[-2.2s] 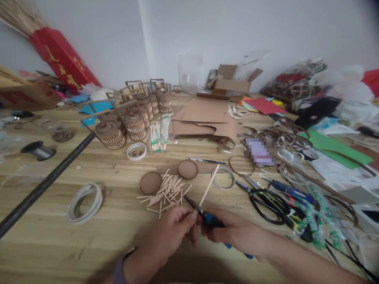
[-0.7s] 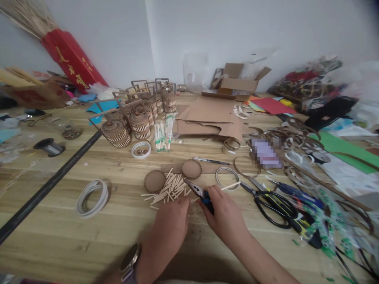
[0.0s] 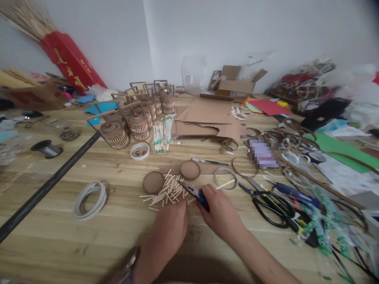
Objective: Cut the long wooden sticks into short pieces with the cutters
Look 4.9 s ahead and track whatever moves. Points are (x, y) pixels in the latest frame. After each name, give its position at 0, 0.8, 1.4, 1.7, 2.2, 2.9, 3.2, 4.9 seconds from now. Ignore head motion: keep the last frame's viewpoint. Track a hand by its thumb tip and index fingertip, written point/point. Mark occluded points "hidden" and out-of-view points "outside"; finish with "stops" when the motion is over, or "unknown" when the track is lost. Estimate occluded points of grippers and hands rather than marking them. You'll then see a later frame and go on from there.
blue-handled pliers: (200, 197) (205, 208) (200, 207) (219, 213) (212, 221) (212, 222) hidden (205, 199)
long wooden stick: (213, 191) (206, 199) (191, 186) (193, 185) (206, 202) (208, 199) (208, 200) (193, 203)
small bunch of short wooden pieces: hidden hidden hidden (187, 204) (197, 221) (197, 220) (197, 218) hidden
left hand: (185, 206)/(189, 216) (205, 212)/(201, 221) (200, 202)/(197, 203) (197, 199)/(194, 209) (208, 215)/(206, 229) (207, 216)/(203, 228) (206, 215)/(202, 229) (192, 208)/(190, 219)
right hand: (200, 200)/(200, 201) (201, 213)/(189, 193) (194, 214)/(191, 189) (210, 221)/(209, 221) (212, 241)/(208, 238) (216, 239)/(210, 235) unknown

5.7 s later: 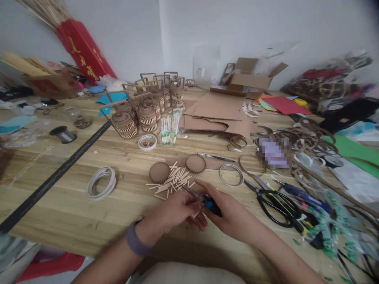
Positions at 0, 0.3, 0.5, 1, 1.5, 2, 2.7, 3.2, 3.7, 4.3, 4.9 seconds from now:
blue-handled pliers: (207, 203) (212, 196) (210, 198) (220, 204) (219, 213) (216, 213) (214, 212) (213, 211) (207, 198) (219, 189) (211, 195)
long wooden stick: (201, 207) (202, 197) (197, 186) (195, 190) (208, 206) (207, 204) (206, 202) (201, 195) (198, 199) hidden hidden
small bunch of short wooden pieces: hidden (195, 204) (193, 196) (191, 198) (201, 213) (200, 211) (199, 207) (195, 201) (193, 199) (192, 196) (196, 205)
left hand: (211, 204)/(206, 212) (206, 197)/(201, 207) (205, 190)/(201, 195) (202, 193)/(199, 199) (217, 210)/(212, 223) (214, 207)/(207, 221) (207, 205)/(202, 219) (198, 198)/(195, 212) (190, 202)/(200, 203) (198, 192)/(193, 207) (206, 198)/(204, 206)
right hand: (205, 209)/(193, 181) (206, 202)/(201, 173) (198, 208)/(203, 174) (208, 211)/(210, 209) (213, 231)/(211, 229) (215, 229)/(210, 227) unknown

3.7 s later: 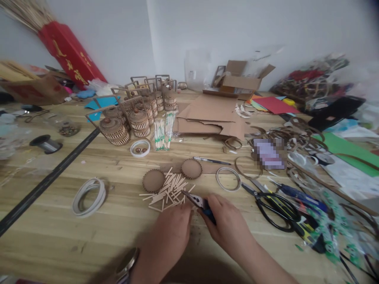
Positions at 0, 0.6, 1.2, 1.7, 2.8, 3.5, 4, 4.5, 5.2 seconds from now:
blue-handled pliers: (204, 207) (216, 197) (207, 204) (213, 207) hidden hidden (230, 197) (207, 209) (207, 238)
long wooden chopstick: hidden hidden hidden hidden hidden (167, 134) (210, 220) (200, 191) (155, 193)
long wooden chopstick: hidden hidden hidden hidden hidden (167, 133) (208, 224) (200, 194) (153, 198)
clear and green chopstick wrapper: hidden hidden hidden hidden hidden (168, 139) (205, 229) (196, 216) (191, 224)
small bunch of short wooden pieces: (189, 210) (187, 207) (192, 216) (182, 206) hidden hidden hidden hidden hidden
left hand: (187, 213)/(197, 213) (194, 203)/(189, 219) (202, 210)/(201, 216) (184, 203)/(183, 218) (167, 177)/(171, 181) (165, 139)/(164, 142) (198, 256)/(187, 256) (200, 223)/(200, 240) (130, 172)/(133, 174)
right hand: (203, 208)/(203, 211) (204, 201)/(208, 207) (200, 210)/(196, 197) (204, 212)/(201, 203) unknown

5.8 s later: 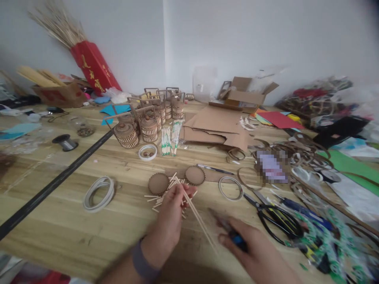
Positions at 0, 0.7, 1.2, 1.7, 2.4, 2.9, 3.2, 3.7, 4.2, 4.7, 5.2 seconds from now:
blue-handled pliers: (232, 234) (221, 212) (210, 209) (210, 215) (200, 236) (221, 236) (214, 237) stops
long wooden chopstick: (197, 215) (214, 199) (204, 195) (190, 195) (186, 184) (192, 188) (201, 203) (205, 208) stops
long wooden chopstick: (195, 216) (189, 210) stops
short wooden measuring stick: hidden (185, 200) (188, 205) (191, 209) (191, 212) (185, 220) (189, 234) (191, 238) stops
left hand: (184, 181)/(185, 189) (186, 195)/(189, 206) (206, 217)/(208, 227) (200, 203)/(200, 214) (198, 207)/(200, 214) (194, 214)/(193, 220) (201, 229)/(199, 238) (203, 235)/(205, 248) (205, 233)/(207, 249) (205, 233)/(205, 252) (205, 230)/(202, 247)
right hand: (225, 233)/(230, 240) (209, 212)/(219, 224) (198, 207)/(204, 217) (195, 223)/(196, 206) (196, 237)/(190, 235) (224, 260)/(216, 253) (224, 268)/(211, 255) (223, 264)/(210, 253) (227, 269)/(212, 257) (219, 264)/(212, 256) (223, 270)/(211, 257)

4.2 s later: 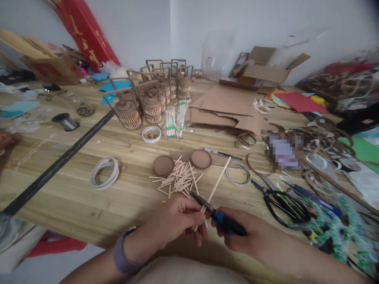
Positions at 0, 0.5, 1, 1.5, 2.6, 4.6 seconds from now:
blue-handled pliers: (219, 217) (217, 218) (218, 218) (218, 216) (230, 206) (240, 204)
long wooden chopstick: (214, 192) (215, 193) (215, 194) (216, 190) (204, 170) (203, 201)
short wooden measuring stick: (198, 219) (198, 218) (199, 217) (201, 210) (190, 196) (191, 225)
left hand: (213, 215)/(213, 228) (213, 215)/(211, 231) (213, 212)/(209, 227) (211, 207)/(208, 227) (195, 198)/(195, 211) (196, 218)/(196, 233)
right hand: (233, 247)/(218, 236) (224, 243)/(217, 235) (229, 248)/(217, 236) (227, 244)/(216, 232) (227, 214)/(232, 195) (209, 218)/(205, 216)

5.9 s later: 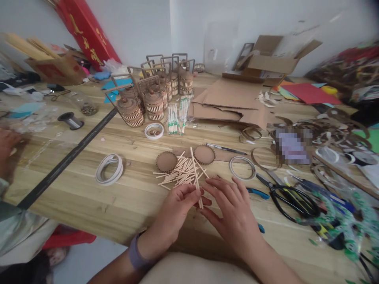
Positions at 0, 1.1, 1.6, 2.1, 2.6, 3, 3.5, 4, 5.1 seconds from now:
blue-handled pliers: (244, 194) (244, 194) (245, 202) (250, 227) (229, 220) (227, 219) (227, 220) (224, 218) (228, 212)
long wooden chopstick: (196, 177) (197, 180) (205, 184) (210, 190) (214, 199) (216, 201) (217, 201) (216, 196) (199, 168)
short wooden measuring stick: (199, 198) (201, 202) (201, 204) (202, 209) (204, 218) (205, 219) (206, 220) (206, 212) (191, 187)
left hand: (205, 189)/(205, 195) (207, 191)/(204, 194) (212, 196)/(209, 202) (216, 202)/(212, 216) (216, 210)/(217, 222) (221, 212)/(221, 227) (222, 214)/(217, 230) (219, 209)/(213, 224) (194, 184)/(195, 198)
right hand: (204, 200)/(202, 188) (205, 211)/(209, 213) (248, 210)/(244, 197) (251, 241)/(239, 237) (241, 242)/(222, 231) (238, 242)/(221, 233) (237, 246)/(222, 236) (233, 244)/(218, 232) (224, 223)/(220, 221)

